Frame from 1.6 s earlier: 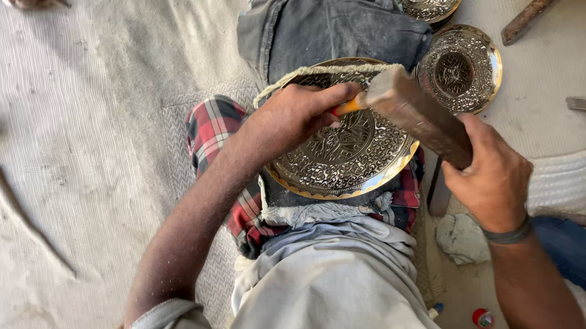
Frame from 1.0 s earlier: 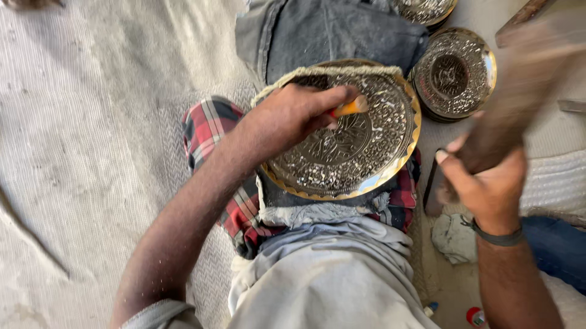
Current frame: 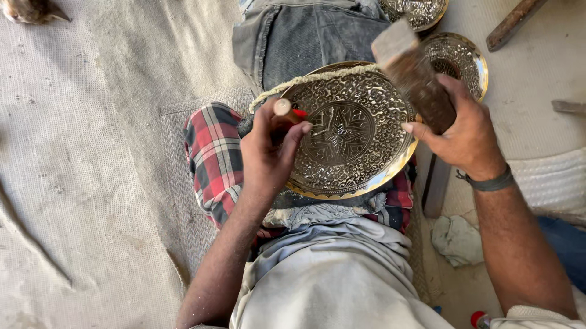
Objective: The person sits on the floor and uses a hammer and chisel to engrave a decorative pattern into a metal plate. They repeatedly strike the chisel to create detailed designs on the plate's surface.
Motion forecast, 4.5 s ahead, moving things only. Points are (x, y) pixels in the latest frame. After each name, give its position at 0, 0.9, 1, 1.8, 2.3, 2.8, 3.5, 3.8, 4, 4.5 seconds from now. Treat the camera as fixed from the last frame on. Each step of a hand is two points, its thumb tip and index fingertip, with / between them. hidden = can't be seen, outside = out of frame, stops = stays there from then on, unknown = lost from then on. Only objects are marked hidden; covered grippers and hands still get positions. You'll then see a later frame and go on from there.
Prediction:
wooden block mallet: (421, 84) (409, 106) (408, 91) (453, 70) (399, 106) (399, 101) (436, 73) (400, 106) (413, 84) (408, 98)
orange-handled chisel: (289, 112) (313, 116) (315, 116) (315, 115) (315, 119) (314, 116) (317, 111) (316, 118) (317, 112) (320, 114)
left hand: (307, 126)/(286, 100) (319, 130)/(310, 103) (320, 130)/(309, 102) (319, 128)/(310, 100) (320, 129)/(311, 97) (321, 126)/(313, 94) (320, 128)/(312, 96) stops
right hand: (409, 126)/(435, 83) (440, 125)/(436, 74) (441, 125)/(429, 81) (448, 121)/(469, 72) (452, 127)/(439, 81) (450, 122)/(447, 79) (446, 114)/(456, 81) (443, 128)/(437, 90) (443, 121)/(452, 78) (446, 126)/(454, 87)

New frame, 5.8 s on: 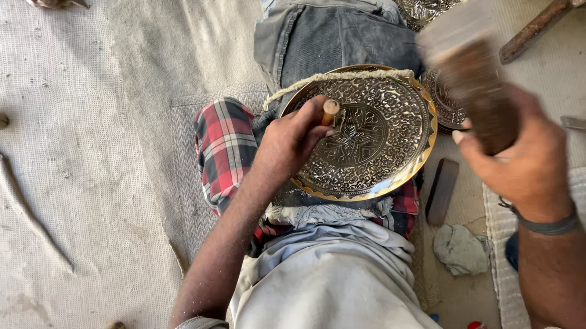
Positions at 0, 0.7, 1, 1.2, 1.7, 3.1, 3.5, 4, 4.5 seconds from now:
wooden block mallet: (476, 87) (421, 118) (414, 142) (484, 151) (474, 81) (486, 64) (463, 97) (441, 112) (515, 97)
orange-handled chisel: (329, 114) (284, 95) (292, 82) (310, 101) (320, 102) (321, 94) (364, 91) (368, 98) (369, 97)
large engraved brass plate: (356, 133) (340, 141) (336, 141) (342, 141) stops
left hand: (332, 132)/(325, 97) (307, 102)/(283, 81) (323, 95)/(297, 67) (330, 113)/(304, 92) (332, 113)/(314, 87) (336, 110)/(315, 79) (360, 113)/(370, 72) (363, 116)/(377, 78) (363, 114)/(381, 78)
right hand: (457, 134)/(483, 94) (402, 153)/(422, 124) (391, 180)/(412, 159) (409, 175)/(433, 159) (462, 124)/(490, 59) (477, 124)/(488, 52) (468, 138)/(504, 94) (459, 145)/(488, 110) (460, 153)/(485, 121)

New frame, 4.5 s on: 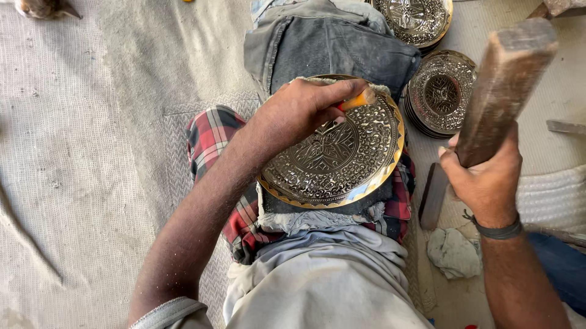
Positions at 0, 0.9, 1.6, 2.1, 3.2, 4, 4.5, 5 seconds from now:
wooden block mallet: (494, 101) (472, 103) (431, 80) (425, 95) (393, 92) (373, 79) (444, 71) (419, 106)
orange-handled chisel: (354, 101) (334, 92) (330, 95) (332, 100) (279, 110) (293, 99) (313, 93) (338, 101)
left hand: (349, 118)/(365, 83) (338, 112)/(332, 73) (331, 113)/(330, 78) (332, 111)/(332, 75) (299, 117)/(269, 97) (305, 111)/(282, 91) (322, 113)/(315, 76) (334, 119)/(342, 83)
right hand: (445, 154)/(467, 124) (443, 146)/(473, 110) (471, 112)/(470, 59) (468, 129)/(481, 64) (431, 121)/(420, 73) (441, 110)/(410, 41) (450, 129)/(457, 74) (447, 134)/(473, 94)

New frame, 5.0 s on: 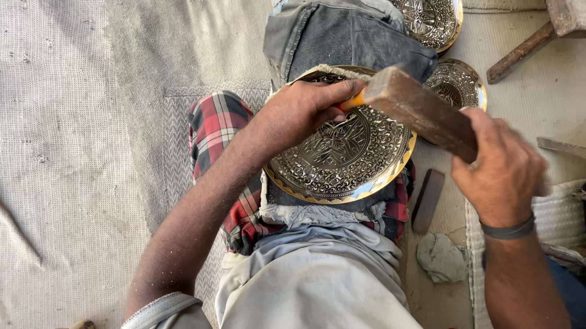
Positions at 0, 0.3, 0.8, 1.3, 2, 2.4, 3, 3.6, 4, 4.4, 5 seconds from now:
wooden block mallet: (428, 114) (452, 89) (419, 70) (475, 69) (453, 73) (425, 92) (431, 85) (499, 84) (466, 127) (486, 110) (442, 113)
orange-handled chisel: (353, 101) (313, 88) (320, 89) (328, 87) (328, 91) (333, 99) (332, 92) (333, 96) (359, 98) stops
left hand: (347, 118)/(360, 83) (326, 103)/(310, 70) (328, 106)/(317, 70) (332, 109)/(330, 71) (333, 112)/(328, 74) (336, 114)/(331, 76) (334, 112)/(332, 75) (336, 120)/(334, 83) (357, 121)/(363, 80) (358, 123)/(365, 80) (358, 118)/(364, 75)
right hand: (452, 144)/(484, 107) (461, 138)/(485, 89) (470, 97)/(486, 40) (465, 130)/(473, 70) (466, 125)/(470, 66) (471, 123)/(485, 64) (470, 118)/(491, 61) (464, 137)/(483, 95) (442, 165)/(465, 142) (464, 147)/(489, 120) (475, 147)/(506, 101)

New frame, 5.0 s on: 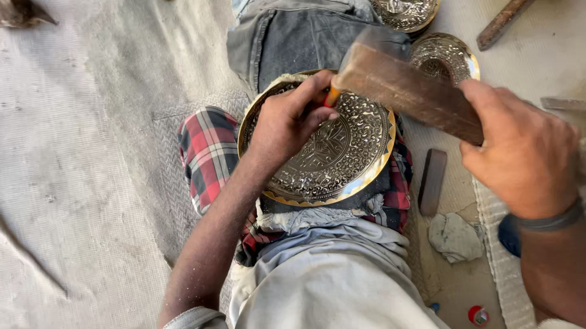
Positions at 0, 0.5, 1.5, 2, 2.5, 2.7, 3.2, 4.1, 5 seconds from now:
wooden block mallet: (419, 95) (414, 89) (471, 79) (451, 84) (456, 94) (437, 113) (421, 107) (459, 74) (401, 111)
orange-handled chisel: (331, 96) (332, 99) (331, 98) (332, 99) (353, 95) (355, 96) (363, 99) (327, 94) (280, 127)
left hand: (334, 115)/(330, 72) (333, 118)/(330, 78) (334, 120)/(331, 78) (333, 122)/(332, 78) (348, 117)/(353, 80) (350, 119)/(363, 80) (351, 116)/(370, 81) (334, 117)/(326, 79) (297, 142)/(277, 112)
right hand: (461, 124)/(482, 71) (453, 112)/(467, 63) (461, 123)/(475, 80) (444, 125)/(459, 93) (429, 144)/(453, 114) (431, 153)/(456, 123) (433, 142)/(453, 113) (454, 125)/(470, 68) (372, 159)/(390, 133)

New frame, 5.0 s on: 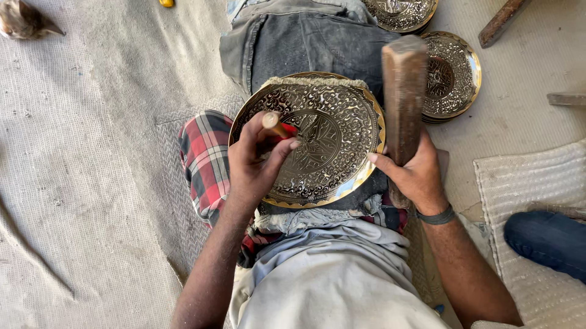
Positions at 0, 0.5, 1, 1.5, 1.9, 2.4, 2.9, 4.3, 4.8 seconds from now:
wooden block mallet: (404, 108) (407, 132) (422, 77) (409, 94) (406, 100) (408, 89) (408, 111) (416, 94) (449, 85)
orange-handled chisel: (278, 127) (322, 117) (321, 112) (322, 112) (322, 117) (324, 113) (324, 121) (333, 114) (332, 114)
left hand: (296, 142)/(275, 113) (325, 134)/(322, 102) (326, 131)/(320, 95) (324, 130)/(321, 95) (327, 133)/(322, 94) (328, 133)/(324, 95) (329, 135)/(326, 96) (330, 135)/(336, 94) (330, 134)/(338, 95)
right hand: (374, 158)/(393, 131) (409, 162)/(430, 129) (436, 131)/(442, 80) (450, 139)/(452, 80) (448, 137)/(458, 87) (448, 136)/(457, 86) (442, 135)/(450, 102) (440, 142)/(453, 100) (437, 147)/(455, 103)

